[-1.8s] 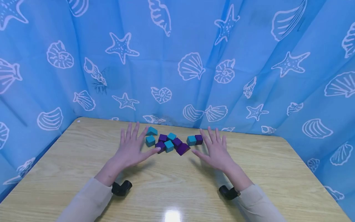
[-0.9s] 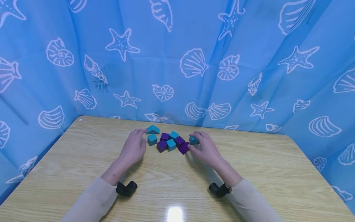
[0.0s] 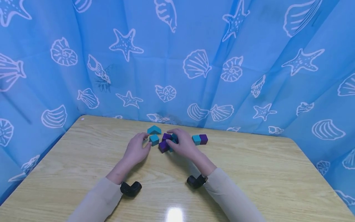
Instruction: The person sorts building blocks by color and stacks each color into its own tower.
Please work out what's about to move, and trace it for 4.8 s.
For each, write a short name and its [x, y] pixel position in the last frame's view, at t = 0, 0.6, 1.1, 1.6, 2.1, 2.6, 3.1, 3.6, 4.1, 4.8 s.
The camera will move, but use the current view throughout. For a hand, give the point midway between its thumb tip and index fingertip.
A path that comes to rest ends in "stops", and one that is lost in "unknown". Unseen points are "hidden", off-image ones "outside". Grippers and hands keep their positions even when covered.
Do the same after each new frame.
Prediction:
teal cube block: [154, 140] [154, 140] [153, 140] [153, 140] [154, 136] [152, 136] [152, 143] [152, 152] [151, 160] [150, 159]
left hand: [153, 139] [154, 139] [155, 139] [155, 139] [155, 137] [154, 136] [154, 144] [154, 153] [153, 160] [154, 161]
right hand: [170, 136] [161, 136] [159, 137] [159, 137] [158, 134] [157, 136] [158, 143] [157, 153] [156, 161] [154, 161]

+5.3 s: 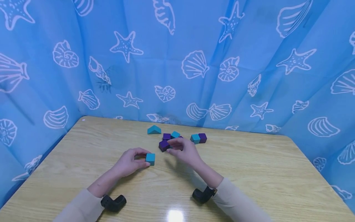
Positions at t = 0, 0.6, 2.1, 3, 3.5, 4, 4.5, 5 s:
teal cube block: [173, 143] [172, 144] [171, 149] [160, 159] stops
right hand: [171, 147] [176, 143] [175, 149] [165, 158] [163, 159] [162, 156] [175, 138] [179, 132]

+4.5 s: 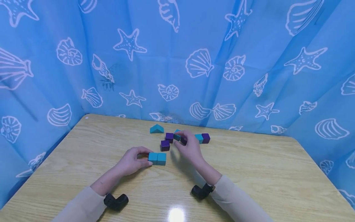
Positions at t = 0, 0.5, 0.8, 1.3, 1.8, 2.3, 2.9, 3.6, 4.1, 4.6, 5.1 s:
teal cube block: [177, 134] [177, 134] [178, 134] [178, 134] [178, 132] [175, 131] [164, 141] [154, 152] stops
right hand: [178, 137] [182, 132] [181, 131] [180, 134] [181, 130] [178, 129] [167, 140] [156, 152] [155, 153] [171, 145] [193, 139]

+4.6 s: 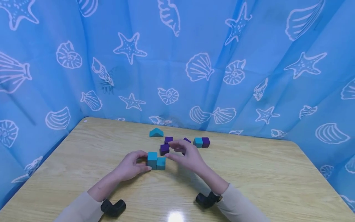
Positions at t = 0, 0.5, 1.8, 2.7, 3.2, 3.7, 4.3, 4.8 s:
teal cube block: [198, 142] [198, 142] [198, 142] [198, 138] [197, 138] [191, 141] [177, 149] [170, 153]
right hand: [171, 149] [193, 143] [201, 141] [202, 136] [199, 137] [193, 140] [179, 149] [171, 153]

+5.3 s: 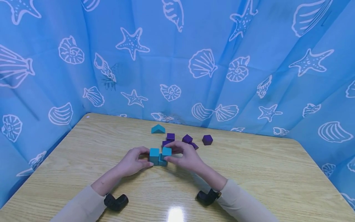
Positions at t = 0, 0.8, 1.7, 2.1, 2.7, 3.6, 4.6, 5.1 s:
right hand: [168, 153] [165, 155] [169, 142] [170, 128] [166, 124] [161, 126] stops

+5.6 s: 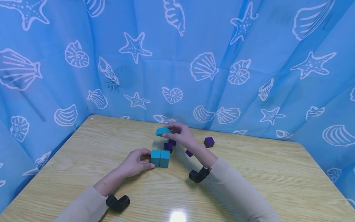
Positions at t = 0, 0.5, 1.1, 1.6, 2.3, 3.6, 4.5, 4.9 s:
teal triangular block: [163, 131] [164, 138] [164, 142] [163, 147] [161, 150] stops
left hand: [158, 160] [159, 160] [158, 159] [159, 159] [159, 159] [158, 161] [158, 146] [163, 145]
right hand: [167, 130] [168, 137] [167, 141] [166, 145] [163, 148] [164, 153] [177, 143] [176, 145]

